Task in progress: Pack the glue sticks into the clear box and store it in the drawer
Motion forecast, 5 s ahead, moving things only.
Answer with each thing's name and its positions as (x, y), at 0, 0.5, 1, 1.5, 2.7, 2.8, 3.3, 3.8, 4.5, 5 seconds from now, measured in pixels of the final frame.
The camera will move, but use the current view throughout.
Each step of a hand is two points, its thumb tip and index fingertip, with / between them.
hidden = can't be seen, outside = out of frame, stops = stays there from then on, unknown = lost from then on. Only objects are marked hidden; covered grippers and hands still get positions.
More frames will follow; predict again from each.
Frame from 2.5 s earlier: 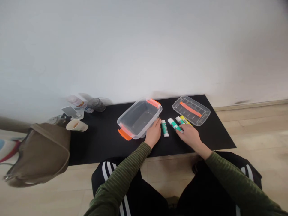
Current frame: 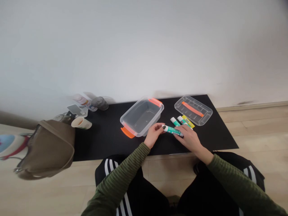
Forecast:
clear plastic box with orange latches: (142, 117) (142, 117) (142, 117) (142, 117) (150, 127) (151, 128) (151, 128) (150, 127) (151, 128) (151, 130)
green and white glue stick: (174, 131) (174, 133) (172, 134) (170, 135) (139, 134) (139, 136) (138, 137) (139, 139) (139, 140) (138, 141)
green and white glue stick: (176, 123) (176, 123) (176, 123) (176, 123) (176, 123) (176, 123) (176, 123) (176, 123) (177, 126) (170, 119)
small white glue stick cap: (165, 128) (166, 129) (166, 130) (164, 129) (135, 130) (135, 131) (136, 132) (134, 133) stops
left hand: (165, 127)/(165, 125) (167, 130)/(166, 125) (168, 132)/(168, 127) (127, 116)/(124, 109) (128, 129)/(131, 122) (129, 130)/(132, 122) (130, 131)/(132, 122) (129, 128)/(131, 121) (130, 129)/(132, 122) (130, 131)/(132, 122)
right hand: (175, 134)/(174, 129) (176, 136)/(175, 131) (175, 139)/(173, 135) (172, 138)/(170, 138) (141, 138)/(144, 135) (142, 140)/(144, 138) (143, 142)/(143, 139) (181, 126)/(180, 125) (177, 129)/(178, 127) (169, 126)/(171, 120)

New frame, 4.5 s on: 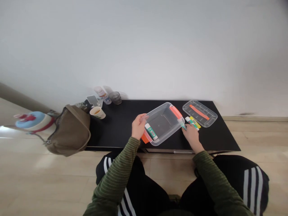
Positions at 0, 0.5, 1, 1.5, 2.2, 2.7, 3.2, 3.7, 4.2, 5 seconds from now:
clear plastic box with orange latches: (162, 124) (162, 125) (165, 125) (165, 126) (165, 125) (165, 125) (166, 125) (167, 126) stops
green and white glue stick: (184, 125) (182, 116) (157, 125) (155, 129) (156, 130) stops
green and white glue stick: (191, 123) (191, 123) (191, 123) (191, 123) (191, 123) (189, 124) (196, 116) (161, 125) (160, 127) (162, 128)
right hand: (184, 128)/(185, 127) (182, 121)/(182, 116) (159, 129)/(161, 128) (158, 133)/(158, 132) (197, 121)/(195, 119) (189, 127)/(191, 126) (194, 120)/(196, 119) (162, 128)/(165, 128) (161, 130)/(163, 130) (196, 118)/(195, 116)

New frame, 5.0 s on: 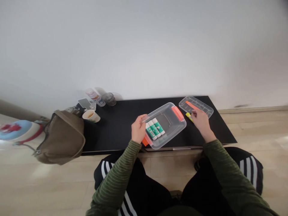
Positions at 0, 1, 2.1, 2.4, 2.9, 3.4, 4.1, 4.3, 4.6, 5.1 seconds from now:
clear lid with orange handle: (196, 108) (196, 108) (196, 108) (196, 108) (196, 108) (197, 105) (178, 110) (171, 118) (170, 119) (169, 121)
green and white glue stick: (151, 131) (152, 132) (154, 129) (156, 129) stops
green and white glue stick: (155, 129) (156, 129) (159, 128) stops
green and white glue stick: (159, 127) (160, 127) (163, 127) (165, 128) (167, 127) (171, 126) (173, 126) hidden hidden hidden
yellow glue stick: (190, 118) (171, 116) (169, 126) (173, 127) (178, 125) stops
small white glue stick cap: (147, 125) (149, 125) (152, 123) (154, 123) (156, 123) (155, 123) (155, 122) hidden hidden hidden
left hand: (144, 124)/(147, 116) (145, 124)/(149, 115) (149, 118)/(153, 112) (151, 117)/(155, 111) (152, 116)/(155, 111) (152, 115)/(153, 110) (146, 113)/(148, 117) (146, 114)/(148, 121) (149, 115)/(150, 120) (149, 117)/(151, 118)
right hand: (192, 114)/(191, 112) (174, 123)/(172, 119) (179, 117)/(175, 116) (199, 116)/(197, 115) (200, 120)/(199, 121) (208, 113)/(206, 111) (199, 101)/(199, 99) (185, 104)/(184, 102) (181, 104)/(179, 103) (178, 107)/(177, 106)

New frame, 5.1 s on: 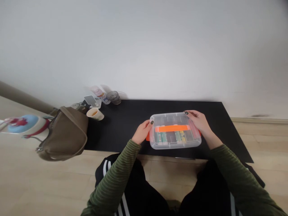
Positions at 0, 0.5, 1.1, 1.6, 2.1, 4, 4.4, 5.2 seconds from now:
clear plastic box with orange latches: (174, 132) (174, 132) (174, 132) (175, 132) (174, 131) (173, 131) (178, 146) (176, 183)
clear lid with orange handle: (175, 129) (174, 129) (174, 129) (174, 128) (174, 128) (173, 125) (177, 141) (177, 182)
yellow glue stick: (183, 137) (183, 137) (183, 137) (183, 136) (184, 136) (185, 134) (189, 152) (187, 191)
white drawer: hidden hidden hidden hidden hidden (189, 175) (203, 204) (203, 204)
left hand: (153, 123)/(155, 123) (154, 127)/(154, 126) (155, 128)/(153, 125) (155, 126)/(153, 121) (156, 126)/(154, 121) (156, 126)/(152, 120) (156, 140)/(150, 131) (157, 174)/(152, 163)
right hand: (186, 113)/(185, 112) (192, 121)/(191, 121) (191, 125)/(190, 120) unknown

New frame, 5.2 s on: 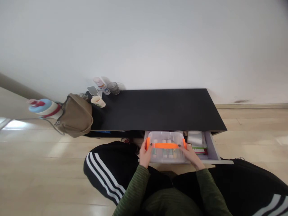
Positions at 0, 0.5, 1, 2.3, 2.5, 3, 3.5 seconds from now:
clear plastic box with orange latches: (166, 148) (162, 144) (162, 145) hidden hidden hidden hidden
clear lid with orange handle: (166, 146) (162, 140) (162, 142) hidden hidden hidden hidden
white drawer: (184, 155) (184, 155) (184, 155) (176, 136) (176, 133) (176, 134) (176, 121)
left hand: (151, 144)/(147, 138) (151, 142)/(148, 136) (153, 144)/(152, 137) (165, 141)/(167, 142) (165, 138)/(167, 137) (166, 141)/(167, 134) (134, 155)/(143, 125)

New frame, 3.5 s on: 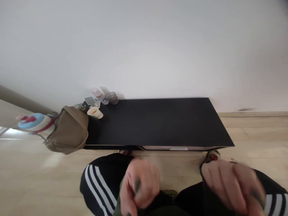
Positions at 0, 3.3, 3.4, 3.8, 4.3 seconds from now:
clear plastic box with orange latches: hidden (195, 162) (189, 150) (175, 126) (170, 121)
clear lid with orange handle: hidden (194, 158) (188, 147) (175, 123) (170, 118)
yellow glue stick: hidden (194, 152) (190, 145) (175, 130) (175, 125)
white drawer: (179, 148) hidden (153, 155) (177, 149) hidden
right hand: (240, 211)/(232, 180) (216, 153)/(215, 150) (208, 143)/(208, 141) (190, 118)/(190, 121) (187, 114)/(186, 120)

